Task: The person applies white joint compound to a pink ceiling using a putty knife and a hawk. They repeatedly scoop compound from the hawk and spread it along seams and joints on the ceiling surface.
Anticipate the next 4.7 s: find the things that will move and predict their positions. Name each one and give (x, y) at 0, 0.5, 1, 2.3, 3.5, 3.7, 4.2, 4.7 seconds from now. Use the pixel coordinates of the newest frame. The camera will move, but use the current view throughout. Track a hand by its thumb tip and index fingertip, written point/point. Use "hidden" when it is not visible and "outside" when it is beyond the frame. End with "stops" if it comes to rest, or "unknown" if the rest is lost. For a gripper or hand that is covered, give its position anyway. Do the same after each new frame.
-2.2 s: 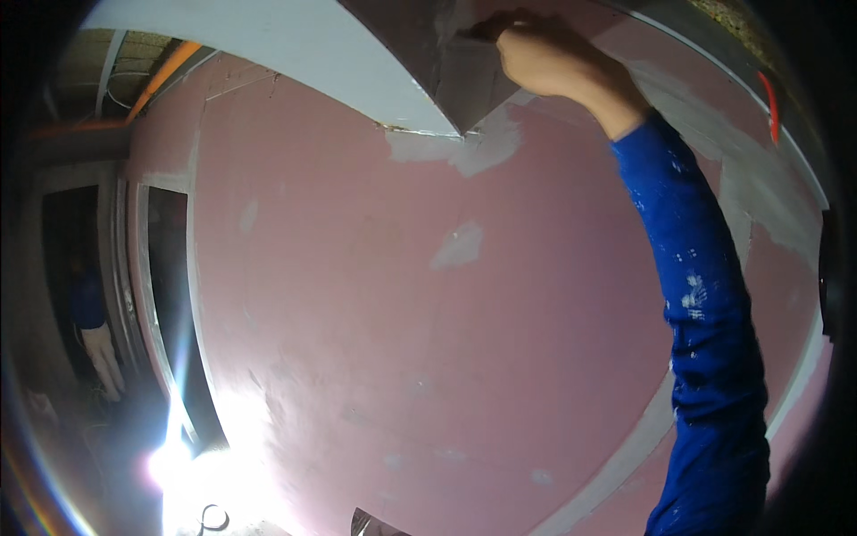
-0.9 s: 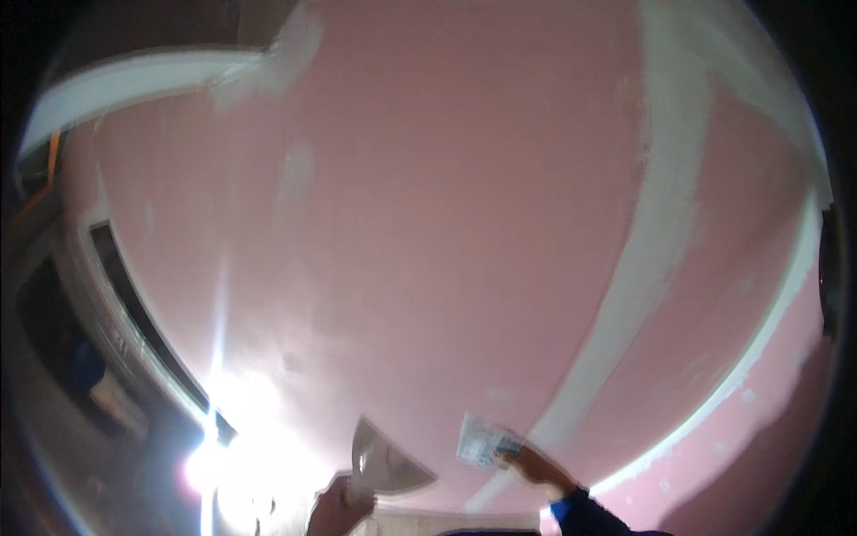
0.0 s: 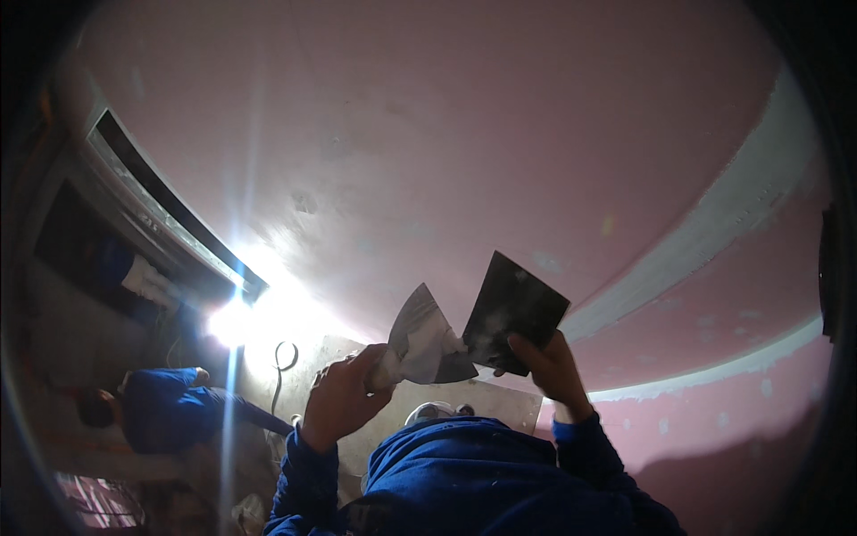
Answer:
wide putty knife with handle: (423, 343) (420, 349) (419, 348) (445, 289) (587, 78) (593, 79) (582, 74) (583, 75)
flat rectangular metal scraper: (514, 312) (490, 390) (500, 385) (774, 112) hidden hidden hidden hidden
left hand: (395, 389)/(384, 349) (392, 389)/(389, 351) (386, 385)/(387, 347) (382, 326)/(383, 270) (503, 105)/(512, 31) (497, 106)/(509, 34) (493, 112)/(506, 25) (491, 105)/(505, 24)
right hand: (507, 342)/(495, 330) (506, 394)/(472, 389) (515, 392)/(475, 388) (761, 166)/(741, 86) unknown

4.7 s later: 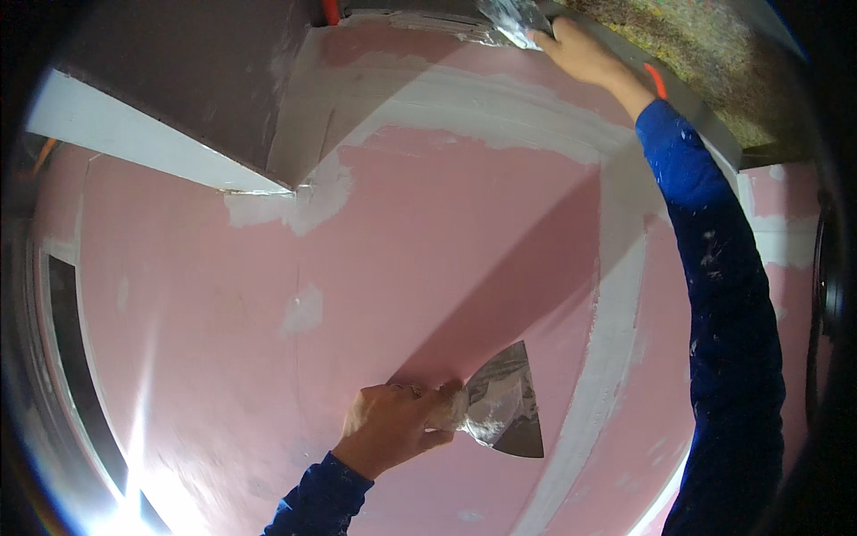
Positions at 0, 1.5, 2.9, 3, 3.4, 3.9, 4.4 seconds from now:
wide putty knife with handle: (502, 402) (507, 404) (513, 407) (513, 407) (515, 404) stops
flat rectangular metal scraper: (513, 19) (513, 35) (510, 51) (510, 53) (476, 39) (466, 33) (495, 42)
left hand: (448, 431)/(456, 381) (449, 440)/(458, 387) (454, 445)/(468, 388) (457, 444)/(470, 387) (460, 438)/(469, 388) (466, 435)/(475, 385) (466, 435)/(475, 385)
right hand: (543, 48)/(545, 43) (536, 49)/(534, 48) (534, 46)/(529, 38) (537, 51)/(534, 47) (513, 48)/(511, 51) (492, 42)/(486, 31) (510, 43)/(506, 33)

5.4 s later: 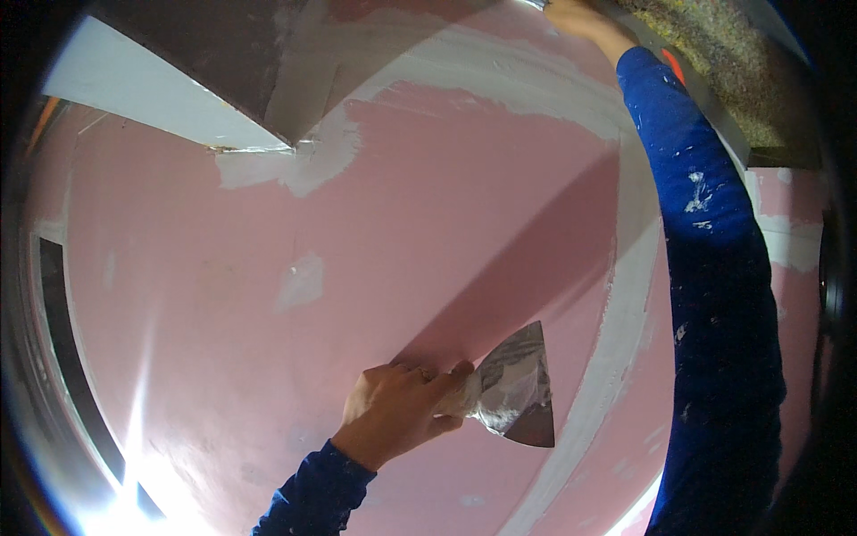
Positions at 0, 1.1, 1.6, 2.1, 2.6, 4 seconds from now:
flat rectangular metal scraper: (533, 4) outside outside hidden hidden hidden
left hand: (457, 425)/(467, 364) (466, 416)/(472, 368) (454, 409)/(463, 356) (453, 411)/(466, 359) (456, 407)/(468, 359) (463, 408)/(475, 360)
right hand: (550, 7)/(548, 0) outside outside outside outside outside

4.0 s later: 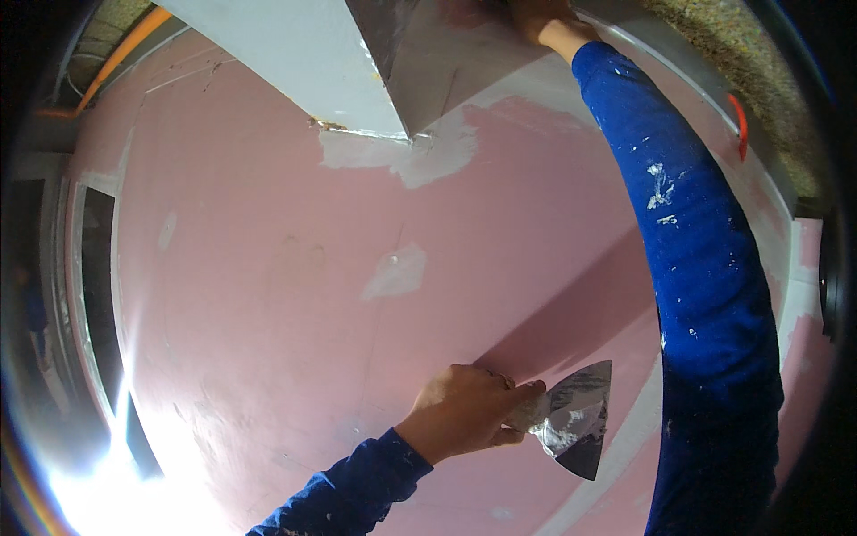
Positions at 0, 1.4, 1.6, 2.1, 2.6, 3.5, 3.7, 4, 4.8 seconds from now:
wide putty knife with handle: (574, 417) (569, 416) (560, 421) outside outside outside outside outside outside
flat rectangular metal scraper: hidden (561, 30) (710, 201) (527, 523) outside outside outside outside outside
left hand: (513, 433)/(533, 388) (513, 429)/(532, 392) (502, 442)/(516, 405) outside outside outside outside outside outside
right hand: outside (591, 49)/(582, 40) (723, 242)/(707, 200) outside/(522, 523) outside outside outside outside outside

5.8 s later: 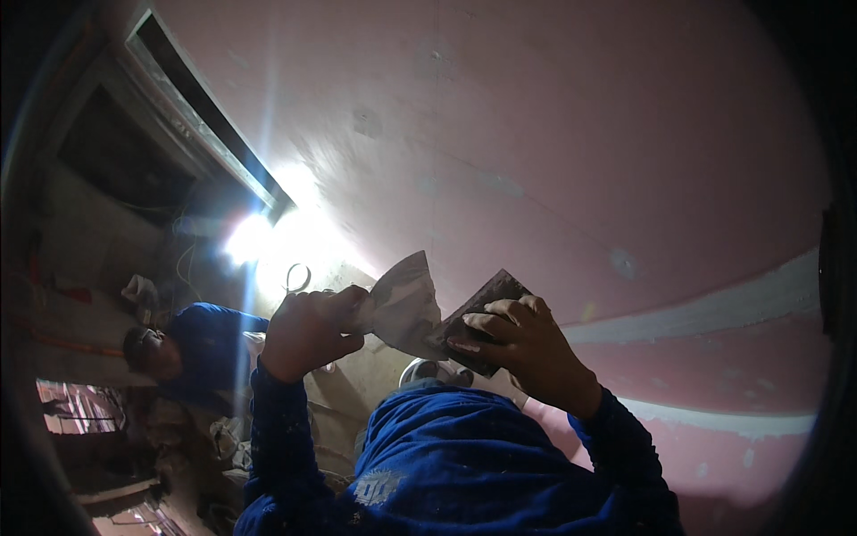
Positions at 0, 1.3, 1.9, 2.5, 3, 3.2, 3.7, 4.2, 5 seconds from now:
wide putty knife with handle: (403, 308) (332, 202) (345, 212) (319, 210) (316, 243) (313, 242) (317, 243) (327, 238) (328, 234)
flat rectangular metal scraper: (479, 322) (351, 243) (374, 204) (409, 255) (408, 277) (420, 285) (424, 305) (433, 281) (432, 279)
left hand: (359, 336)/(363, 300) (317, 235)/(309, 211) (323, 248)/(322, 220) (307, 241)/(301, 222) (307, 269)/(297, 257) (305, 267)/(294, 256) (305, 269)/(296, 258) (319, 268)/(309, 256) (316, 267)/(308, 252)
right hand: (500, 345)/(454, 343) (373, 260)/(352, 238) (381, 235)/(363, 205) (417, 262)/(410, 246) (413, 280)/(408, 272) (421, 283)/(423, 279) (426, 301)/(430, 296) (436, 274)/(437, 274) (432, 270)/(433, 270)

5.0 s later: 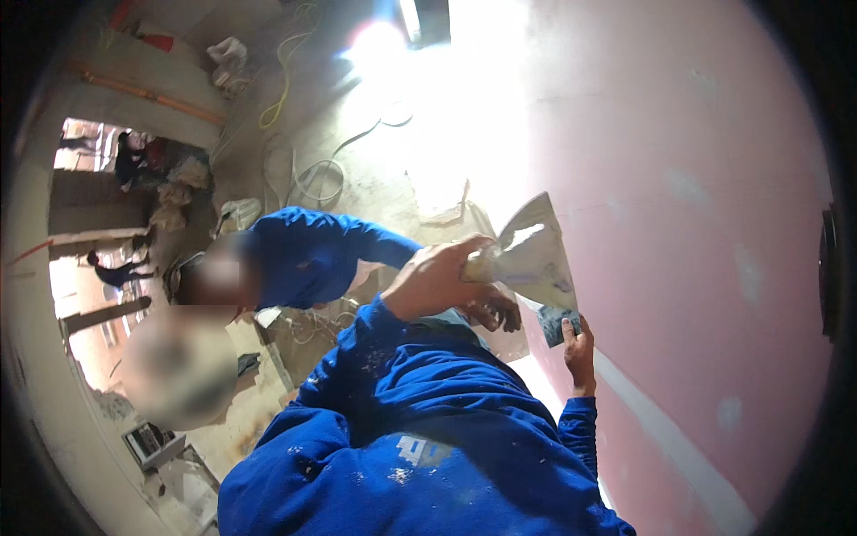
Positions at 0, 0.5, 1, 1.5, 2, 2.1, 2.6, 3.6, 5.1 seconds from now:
wide putty knife with handle: (530, 255) (511, 191) (522, 198) (514, 188) (523, 177) (519, 150) (738, 121) (814, 207) (820, 220)
flat rectangular metal scraper: (558, 323) (580, 305) (570, 301) (593, 234) (593, 261) (596, 278) (777, 366) hidden hidden
left hand: (493, 290)/(487, 242) (476, 237)/(465, 184) (491, 231)/(487, 188) (476, 215)/(478, 170) (478, 208)/(478, 156) (478, 184)/(476, 134) (684, 95)/(715, 69) unknown
right hand: (566, 320)/(565, 313) (586, 314)/(588, 305) (579, 306)/(582, 288) (584, 265)/(560, 226) (575, 290)/(555, 259) (594, 304)/(579, 268) (773, 385)/(788, 344) unknown

